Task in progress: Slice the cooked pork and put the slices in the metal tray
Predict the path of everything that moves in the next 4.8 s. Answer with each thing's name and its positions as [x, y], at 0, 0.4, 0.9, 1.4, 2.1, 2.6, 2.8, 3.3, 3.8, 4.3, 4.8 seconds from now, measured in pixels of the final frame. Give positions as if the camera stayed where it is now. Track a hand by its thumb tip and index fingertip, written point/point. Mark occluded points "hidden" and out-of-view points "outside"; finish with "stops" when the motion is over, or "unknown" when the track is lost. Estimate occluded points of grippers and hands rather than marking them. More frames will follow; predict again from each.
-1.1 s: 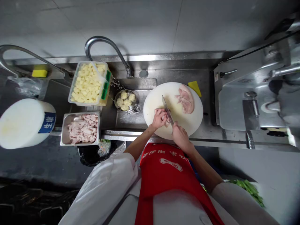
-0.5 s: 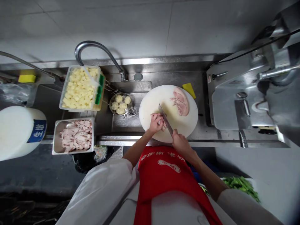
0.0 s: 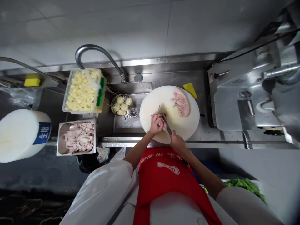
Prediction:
steel cleaver: [165, 120] [165, 113] [190, 125] [188, 134] [186, 128] [172, 137] [169, 134] [174, 127] [176, 132] [169, 126] [169, 127]
rectangular cooked pork chunk: [159, 121] [152, 123] [155, 108] stops
cooked pork chunk: hidden [158, 130] [158, 130] [172, 118] [165, 128] stops
left hand: [163, 121]/[164, 120] [155, 124]/[150, 118] [159, 112]/[154, 104] [170, 120]/[172, 112] [162, 135]/[163, 129] [162, 135]/[161, 132] [162, 135]/[162, 132] [166, 131]/[163, 127] [167, 129]/[168, 128] stops
right hand: [173, 137]/[173, 134] [171, 126]/[171, 126] [197, 143]/[197, 143] [195, 149]/[196, 149] [194, 144]/[194, 144] [187, 153]/[187, 152] [184, 149]/[181, 146] [185, 140]/[186, 140] [193, 148]/[190, 145] [181, 138]/[180, 137] [185, 144]/[183, 141]

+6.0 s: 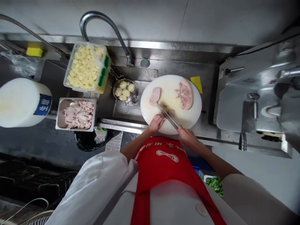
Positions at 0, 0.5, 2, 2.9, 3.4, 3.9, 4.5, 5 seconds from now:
steel cleaver: [168, 116] [166, 115] [166, 116] [170, 122] [172, 124] [170, 122] [167, 120] [164, 115]
right hand: [178, 131]/[178, 130] [177, 130]/[176, 129] [178, 132]/[178, 133] [178, 138]/[179, 136] [183, 141]/[183, 140] [183, 139]/[183, 138] [180, 135]/[181, 135] [174, 130]/[175, 130]

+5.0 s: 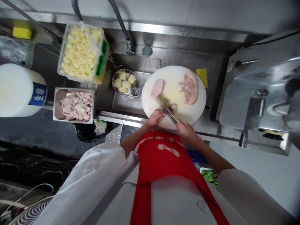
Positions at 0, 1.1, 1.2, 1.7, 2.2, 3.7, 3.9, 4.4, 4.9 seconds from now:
steel cleaver: [166, 110] [168, 115] [170, 117] [171, 119] [168, 116] [163, 111] [172, 111] [182, 115] [192, 117]
bunch of pork slices: hidden hidden hidden hidden hidden hidden [165, 110] [167, 111] [172, 110]
left hand: [164, 117]/[166, 114] [164, 117]/[166, 114] [164, 117]/[166, 114] [164, 117]/[166, 115] [164, 117]/[165, 115] [163, 117]/[164, 115] [159, 115]/[160, 114] [165, 112]/[165, 103] [190, 115]/[175, 85]
right hand: [176, 125]/[177, 125] [180, 132]/[181, 132] [180, 132]/[181, 133] [181, 133]/[182, 134] [178, 131]/[179, 132] [173, 126]/[174, 125] [180, 128]/[181, 128] [186, 130]/[185, 131] [197, 139]/[200, 140]

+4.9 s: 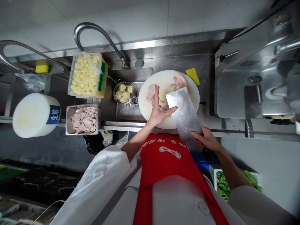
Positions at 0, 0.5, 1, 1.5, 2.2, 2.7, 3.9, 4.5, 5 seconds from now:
steel cleaver: [184, 113] [184, 114] [164, 127] [164, 122] [166, 118] [161, 114] [160, 114] [147, 106] [146, 106]
small cooked pork piece: hidden hidden [171, 102] [167, 100] [155, 112] [155, 115] stops
left hand: [178, 110]/[160, 86] [158, 93]/[147, 80] [172, 106]/[173, 102] [167, 104]/[166, 102] [157, 116]/[159, 116] [158, 116]/[160, 116] [158, 117]/[160, 116] stops
right hand: [191, 133]/[196, 134] [193, 133]/[197, 135] [178, 136]/[179, 135] [177, 133]/[178, 132] [178, 131]/[179, 131] [173, 125]/[175, 126] [170, 124]/[172, 124] [160, 117]/[163, 117] [158, 116]/[161, 116]

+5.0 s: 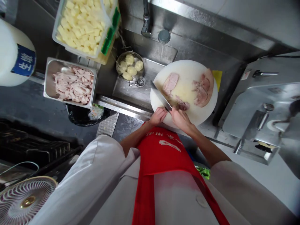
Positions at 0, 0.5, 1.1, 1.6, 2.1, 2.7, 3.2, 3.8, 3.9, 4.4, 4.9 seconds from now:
steel cleaver: [161, 96] [162, 96] [165, 103] [163, 101] [160, 97] [164, 104] [163, 103] [167, 108] [166, 108] [161, 95] [172, 109]
left hand: [167, 114]/[169, 112] [166, 115]/[168, 112] [166, 115]/[168, 112] [165, 115]/[167, 113] [164, 115]/[166, 113] [164, 114]/[167, 112] [164, 114]/[166, 112] [165, 114]/[166, 112] [165, 114]/[166, 112] [164, 114]/[166, 112] [158, 65]/[157, 67]
right hand: [172, 112]/[173, 113] [172, 113]/[174, 113] [174, 117]/[176, 117] [172, 116]/[175, 117] [168, 113]/[170, 112] [174, 118]/[176, 119] [173, 118]/[175, 119] [177, 123]/[179, 124] [176, 122]/[178, 122] [170, 110]/[173, 110] [179, 122]/[180, 123]

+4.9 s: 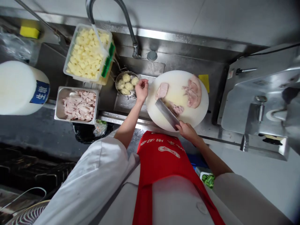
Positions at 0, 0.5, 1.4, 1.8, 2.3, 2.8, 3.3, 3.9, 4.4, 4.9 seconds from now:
steel cleaver: [167, 114] [200, 132] [168, 126] [84, 115] [161, 119] [182, 125] [177, 113] [174, 109] [169, 104] [165, 96]
rectangular cooked pork chunk: [162, 91] [162, 91] [162, 91] [162, 91] [162, 91] [164, 90] [164, 105] stops
bunch of pork slices: [177, 109] [177, 110] [170, 112] [67, 107] hidden hidden hidden hidden hidden hidden
left hand: [147, 80]/[147, 81] [177, 111]/[174, 101] [174, 115]/[175, 108] [66, 104]/[67, 100] [65, 89]/[67, 87] [167, 96]/[166, 87] [162, 107]/[162, 106] stops
right hand: [176, 125]/[178, 127] [201, 145]/[205, 150] [165, 136]/[165, 138] [92, 125]/[95, 126] [158, 136]/[160, 137] [181, 141]/[181, 141] [183, 129]/[182, 130] [179, 124]/[178, 126] [177, 123]/[178, 120] [171, 111]/[171, 110]

